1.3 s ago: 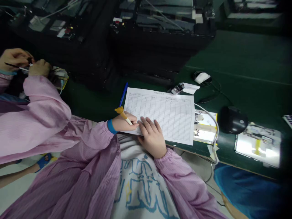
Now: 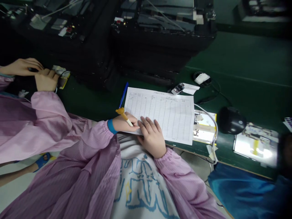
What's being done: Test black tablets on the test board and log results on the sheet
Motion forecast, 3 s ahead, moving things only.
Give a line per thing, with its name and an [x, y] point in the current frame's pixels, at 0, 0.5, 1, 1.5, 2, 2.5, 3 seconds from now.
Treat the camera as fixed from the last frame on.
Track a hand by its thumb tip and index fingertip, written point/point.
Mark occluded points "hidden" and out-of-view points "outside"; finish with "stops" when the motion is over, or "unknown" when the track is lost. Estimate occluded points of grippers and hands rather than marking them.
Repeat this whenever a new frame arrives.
pen with yellow topper: [125, 117] [115, 112] [114, 113] [114, 112] [115, 113] [131, 103] [120, 116]
white paper log sheet: [159, 116] [159, 116] [159, 116] [159, 116] [159, 116] [154, 114] [155, 130]
left hand: [138, 127]/[131, 128] [136, 116]/[133, 119] [136, 115]/[133, 118] [136, 115]/[135, 117] [136, 115]/[136, 115] [136, 98]/[137, 93] [126, 104]/[125, 106]
right hand: [138, 135]/[138, 122] [136, 138]/[140, 118] [181, 86]/[175, 91] [181, 85]/[174, 92] [181, 85]/[176, 89] [179, 84]/[174, 89] [174, 82]/[179, 79]

